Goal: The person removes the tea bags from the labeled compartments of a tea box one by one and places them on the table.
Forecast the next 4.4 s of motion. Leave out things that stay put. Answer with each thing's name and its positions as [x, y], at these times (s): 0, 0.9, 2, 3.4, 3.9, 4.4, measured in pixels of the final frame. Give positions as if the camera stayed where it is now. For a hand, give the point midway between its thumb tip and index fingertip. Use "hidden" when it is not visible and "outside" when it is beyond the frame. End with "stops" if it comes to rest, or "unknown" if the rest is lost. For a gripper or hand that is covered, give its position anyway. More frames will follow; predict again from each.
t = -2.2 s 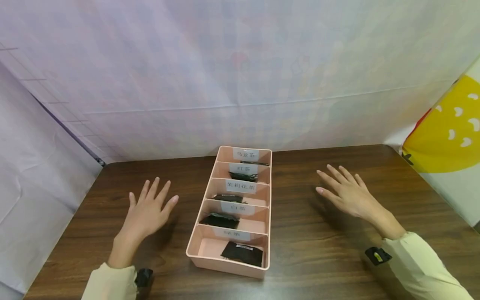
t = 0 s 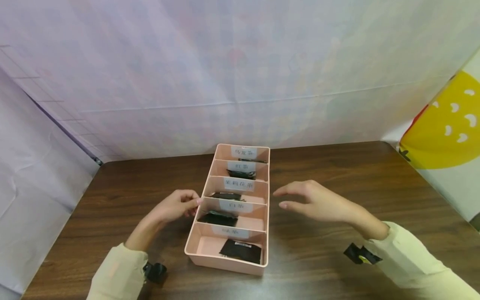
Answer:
white and black tea bag: [241, 251] [240, 250] [241, 251] [246, 236] [263, 211] [282, 196]
right hand: [283, 199] [257, 254] [259, 264] [266, 222] [282, 195] [300, 177]

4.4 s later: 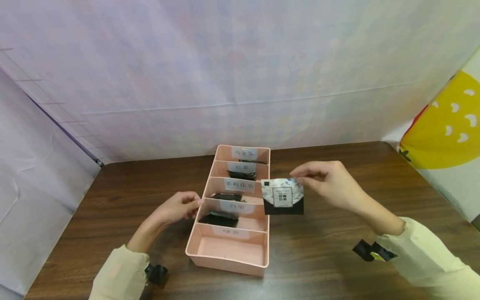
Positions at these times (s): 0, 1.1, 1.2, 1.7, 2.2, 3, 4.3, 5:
white and black tea bag: [283, 197] [301, 195] [300, 194] [299, 202] [298, 201] [293, 192] [287, 171] [286, 168]
right hand: [301, 177] [315, 175] [315, 176] [313, 183] [304, 204] [302, 194] [297, 171] [295, 169]

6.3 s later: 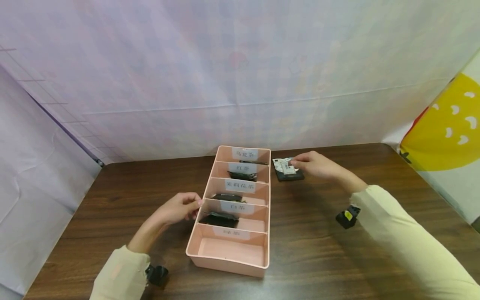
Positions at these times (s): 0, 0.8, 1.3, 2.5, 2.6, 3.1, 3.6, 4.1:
right hand: [296, 161] [278, 169] [266, 181] [245, 217] [244, 219] [245, 217] [250, 212] unknown

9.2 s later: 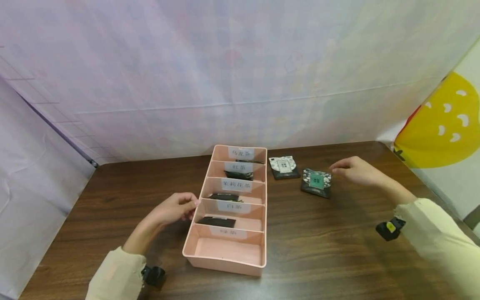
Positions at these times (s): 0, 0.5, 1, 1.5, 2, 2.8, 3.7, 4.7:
green and black tea bag: [316, 182] [316, 182] [316, 179] [317, 173] [314, 169] [311, 165] stops
right hand: [335, 169] [324, 183] [322, 184] [323, 178] [322, 174] [320, 169] [323, 166] [317, 159]

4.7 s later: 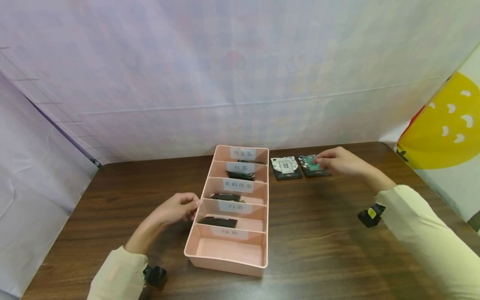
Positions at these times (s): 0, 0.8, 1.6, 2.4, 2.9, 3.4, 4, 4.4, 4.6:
right hand: [319, 160] [298, 163] [276, 181] [254, 213] [245, 229] [245, 233] [244, 233] [246, 230] [246, 229]

